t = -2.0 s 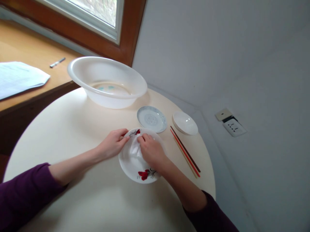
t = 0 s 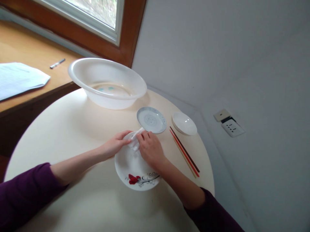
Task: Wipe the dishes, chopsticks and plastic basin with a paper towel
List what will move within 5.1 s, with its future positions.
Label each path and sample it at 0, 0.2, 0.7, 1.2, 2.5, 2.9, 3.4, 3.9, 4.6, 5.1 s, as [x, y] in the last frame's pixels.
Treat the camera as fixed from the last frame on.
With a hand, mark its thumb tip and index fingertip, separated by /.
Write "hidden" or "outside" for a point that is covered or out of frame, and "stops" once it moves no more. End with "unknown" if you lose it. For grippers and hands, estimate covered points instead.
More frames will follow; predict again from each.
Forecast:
white bowl with red flower pattern: [138, 161] [138, 161] [137, 160] [139, 156] [135, 165] [136, 164] [135, 164] [135, 163] [137, 159] [137, 154]
white paper towel: [136, 140] [139, 141] [148, 164] [128, 191] [138, 141] [152, 152] [149, 167] [127, 161] [144, 189] [121, 169]
left hand: [136, 139]/[137, 135] [136, 140]/[137, 135] [135, 139]/[137, 134] [134, 139]/[137, 134] [135, 136]/[134, 126] [135, 140]/[134, 126] [134, 140]/[133, 126] [133, 140]/[133, 127] [131, 137]/[131, 125] [128, 136]/[127, 125]
right hand: [141, 141]/[138, 138] [147, 143]/[144, 140] [155, 161]/[154, 161] [133, 188]/[129, 183] [141, 146]/[138, 131] [159, 157]/[152, 141] [150, 176]/[143, 166] [127, 176]/[122, 160] [145, 187]/[137, 175] [125, 174]/[121, 168]

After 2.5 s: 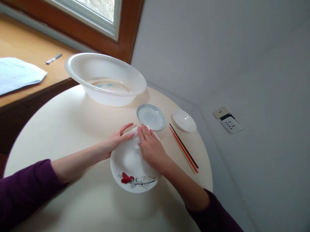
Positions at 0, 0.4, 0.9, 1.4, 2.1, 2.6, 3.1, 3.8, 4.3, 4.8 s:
white bowl with red flower pattern: [136, 161] [136, 161] [135, 160] [135, 159] [137, 156] [137, 151] [138, 154] [149, 150] [149, 150] [158, 133]
white paper towel: [138, 139] [152, 149] [149, 163] [128, 158] [145, 185] [121, 165] [143, 157] [177, 137] [155, 119] [150, 129]
left hand: [135, 133]/[134, 124] [135, 137]/[134, 123] [135, 137]/[133, 123] [133, 137]/[133, 124] [131, 134]/[131, 122] [128, 133]/[127, 122] [129, 133]/[135, 135] [132, 134]/[134, 138] [152, 127]/[158, 133] [145, 111]/[152, 122]
right hand: [141, 143]/[138, 128] [159, 153]/[152, 138] [151, 172]/[143, 162] [128, 172]/[122, 157] [146, 182]/[137, 171] [126, 170]/[122, 164] [146, 162]/[148, 172] [177, 137]/[167, 144] [159, 126]/[154, 113] [133, 146]/[134, 124]

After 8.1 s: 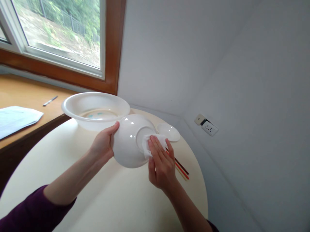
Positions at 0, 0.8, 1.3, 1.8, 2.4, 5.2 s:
white bowl with red flower pattern: [134, 140] [135, 142] [136, 138] [144, 115] [145, 126] [140, 131]
white paper towel: [153, 144] [133, 151] [160, 142] [157, 161] [153, 171] [154, 172]
left hand: [120, 123]/[127, 120] [120, 126]/[131, 123] [118, 123]/[124, 117] [142, 105]/[143, 108] [149, 127]/[146, 128] [142, 142]/[139, 139]
right hand: [151, 159]/[148, 139] [137, 169]/[126, 153] [160, 149]/[161, 134] [161, 156]/[159, 157] [157, 161]/[151, 161] [159, 161]/[150, 162]

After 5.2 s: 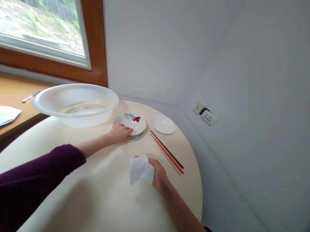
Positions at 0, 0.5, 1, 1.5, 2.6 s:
white paper towel: [141, 169] [156, 152] [165, 123] hidden hidden
left hand: [133, 137]/[129, 134] [116, 142]/[120, 141] [108, 144]/[114, 141] [108, 144]/[114, 140] [108, 145]/[111, 148]
right hand: [147, 158]/[138, 159] [162, 143]/[157, 145] [163, 125]/[162, 128] [157, 134]/[159, 125] [160, 136]/[158, 132]

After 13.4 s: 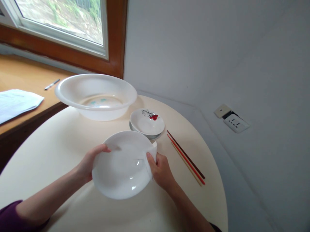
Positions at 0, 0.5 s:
white paper towel: [152, 155] [133, 179]
plain white shallow dish: [124, 165] [121, 150]
left hand: [113, 149]/[118, 149] [105, 145]/[109, 140]
right hand: [147, 153]/[149, 165] [136, 159]/[134, 168]

